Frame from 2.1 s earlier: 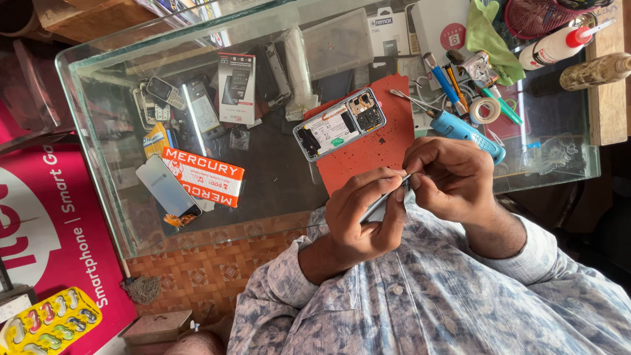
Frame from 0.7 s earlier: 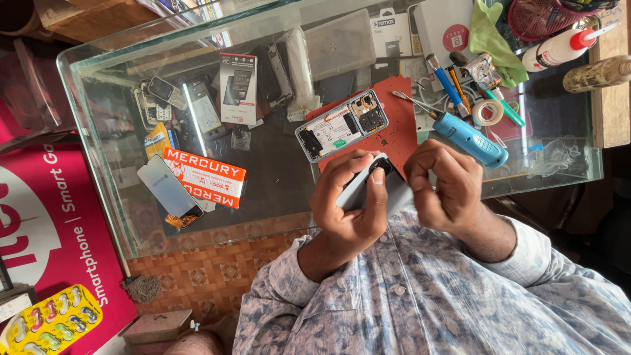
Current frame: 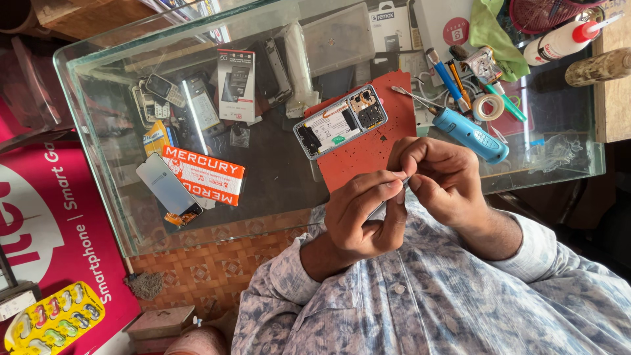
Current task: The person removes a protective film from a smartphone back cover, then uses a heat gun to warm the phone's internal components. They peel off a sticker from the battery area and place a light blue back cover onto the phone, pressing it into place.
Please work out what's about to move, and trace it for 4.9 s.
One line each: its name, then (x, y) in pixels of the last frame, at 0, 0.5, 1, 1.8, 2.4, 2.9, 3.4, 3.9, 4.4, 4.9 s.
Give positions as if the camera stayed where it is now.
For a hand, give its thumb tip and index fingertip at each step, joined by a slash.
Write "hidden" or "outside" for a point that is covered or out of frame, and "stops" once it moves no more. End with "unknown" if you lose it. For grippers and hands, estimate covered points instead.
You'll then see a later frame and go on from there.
light blue phone back cover: (385, 204) (382, 203) (382, 204) (381, 204) (379, 204) (374, 198) (375, 187) (371, 190) (347, 165) (335, 151)
blue electric tool with thin metal tip: (468, 135) (468, 135) (468, 135) (468, 135) (468, 135) (468, 135) (468, 135) (452, 126) (460, 152) (434, 176)
left hand: (395, 188)/(394, 182) (397, 189)/(392, 179) (398, 191)/(393, 179) (395, 191)/(391, 180) (395, 192)/(391, 181) (388, 185)/(380, 172) (380, 168)/(366, 153) (384, 193)/(373, 154) (362, 172)/(344, 135) (356, 160)/(322, 111)
right hand: (412, 177)/(411, 179) (415, 181)/(409, 179) (414, 182)/(410, 180) (412, 184)/(412, 183) (415, 184)/(409, 181) (402, 172)/(410, 165) (423, 159)/(427, 170) (438, 136)/(455, 104) (444, 149)/(470, 125) (433, 193)/(423, 154)

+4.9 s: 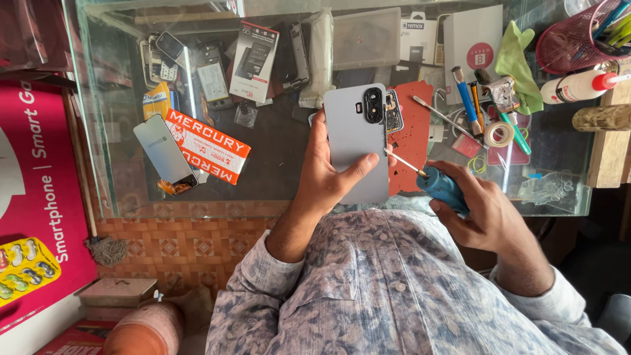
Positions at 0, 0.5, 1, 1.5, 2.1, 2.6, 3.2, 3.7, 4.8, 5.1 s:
light blue phone back cover: (356, 144) (352, 142) (353, 145) (351, 144) (366, 162) (384, 165) (400, 169) (401, 167) (411, 164) (402, 167)
blue electric tool with thin metal tip: (444, 189) (453, 177) (454, 179) (452, 177) (454, 145) (484, 137) stops
left hand: (375, 157)/(351, 101) (376, 154)/(351, 108) (378, 157)/(355, 116) (370, 154)/(354, 112) (380, 158)/(367, 126) (396, 165)/(380, 134) (413, 173)/(400, 141) (414, 168)/(403, 135) (417, 168)/(411, 139) (412, 167)/(403, 135)
right hand: (437, 206)/(436, 166) (449, 192)/(454, 150) (450, 192)/(455, 151) (449, 192)/(453, 152) (440, 154)/(465, 121) (432, 177)/(430, 172) (424, 178)/(429, 180) (420, 180)/(429, 179) (424, 173)/(431, 176) (426, 175)/(431, 176)

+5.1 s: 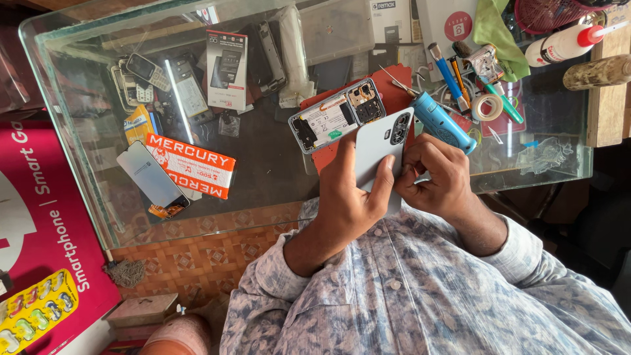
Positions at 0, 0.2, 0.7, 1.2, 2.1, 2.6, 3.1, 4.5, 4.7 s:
light blue phone back cover: (381, 160) (375, 168) (375, 161) (380, 160) (374, 165) (378, 163) (371, 176) (372, 169) (376, 169)
left hand: (389, 160)/(374, 130) (385, 162)/(370, 132) (385, 161)/(367, 131) (388, 162)/(377, 138) (385, 170)/(375, 142) (385, 169)/(377, 145) (380, 171)/(366, 138) (382, 167)/(368, 139) (386, 167)/(372, 139)
right hand: (408, 164)/(412, 164) (418, 161)/(421, 160) (404, 166)/(407, 164) (394, 166)/(406, 166) (398, 179)/(404, 176) (388, 178)/(398, 177) (401, 176)/(405, 176) (404, 166)/(407, 169) (404, 166)/(407, 166)

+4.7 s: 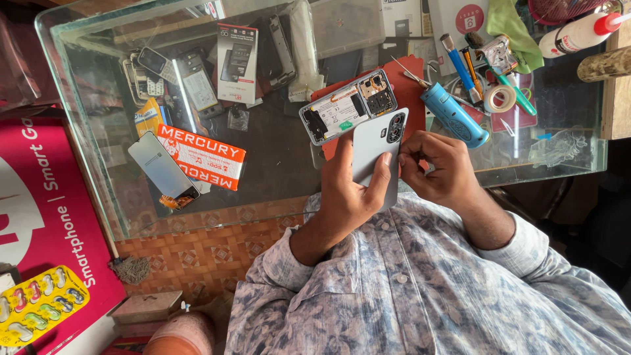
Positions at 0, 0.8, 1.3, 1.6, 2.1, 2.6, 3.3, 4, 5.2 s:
light blue phone back cover: (377, 160) (385, 161) (387, 162) (386, 164) (387, 165) (384, 166) (380, 159) (374, 164) (391, 168)
left hand: (385, 157)/(372, 128) (395, 160)/(380, 129) (395, 162)/(379, 129) (395, 163)/(381, 135) (398, 163)/(384, 135) (395, 163)/(381, 135) (392, 160)/(374, 135) (383, 157)/(369, 133) (401, 171)/(389, 159)
right hand: (405, 157)/(408, 158) (411, 161)/(419, 162) (414, 161)/(421, 161) (417, 158)/(419, 160) (418, 156)/(420, 161) (414, 152)/(418, 158) (407, 156)/(412, 152) (427, 151)/(428, 146) (419, 157)/(426, 156)

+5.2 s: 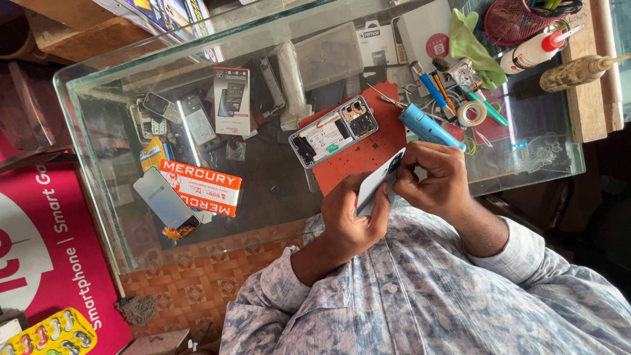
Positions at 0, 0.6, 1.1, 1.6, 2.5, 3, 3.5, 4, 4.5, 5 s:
light blue phone back cover: (379, 184) (378, 183) (367, 179) (378, 176) (359, 181) (366, 170) (365, 179) (368, 211) (337, 191) (365, 192)
left hand: (387, 186)/(374, 175) (387, 188)/(373, 176) (376, 183)/(363, 172) (383, 185)/(377, 176) (362, 184)/(353, 176) (369, 173)/(372, 160) (368, 180)/(371, 170) (366, 187)/(373, 191) (338, 172)/(342, 172) (364, 190)/(363, 172)
right hand: (405, 172)/(411, 171) (405, 170)/(409, 169) (395, 168)/(395, 161) (396, 168)/(401, 163) (393, 167)/(386, 165) (383, 164)/(390, 160) (386, 172)/(390, 166) (403, 184)/(406, 186) (416, 159)/(422, 178) (387, 173)/(385, 176)

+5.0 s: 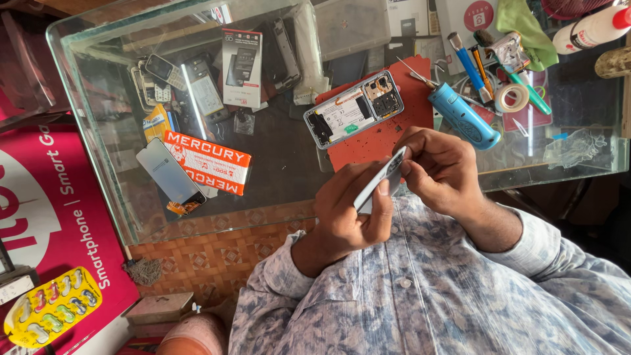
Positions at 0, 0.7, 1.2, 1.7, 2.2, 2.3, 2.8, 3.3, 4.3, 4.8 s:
light blue phone back cover: (382, 181) (388, 185) (383, 186) (389, 192) (390, 185) (387, 185) (389, 190) (389, 186) (375, 174) (362, 172)
left hand: (382, 180)/(383, 161) (388, 186)/(391, 162) (385, 185)/(386, 163) (392, 189)/(392, 167) (393, 183)/(396, 161) (390, 182)/(392, 160) (390, 184)/(394, 161) (393, 182)/(395, 160) (384, 171)/(380, 155) (356, 164)/(351, 151)
right hand: (407, 162)/(404, 165) (408, 168)/(409, 167) (410, 171)/(412, 168) (415, 175)/(412, 171) (414, 170)/(408, 165) (414, 167)/(410, 164) (409, 169)/(409, 168) (413, 169)/(409, 165) (401, 157)/(408, 148) (414, 154)/(430, 154)

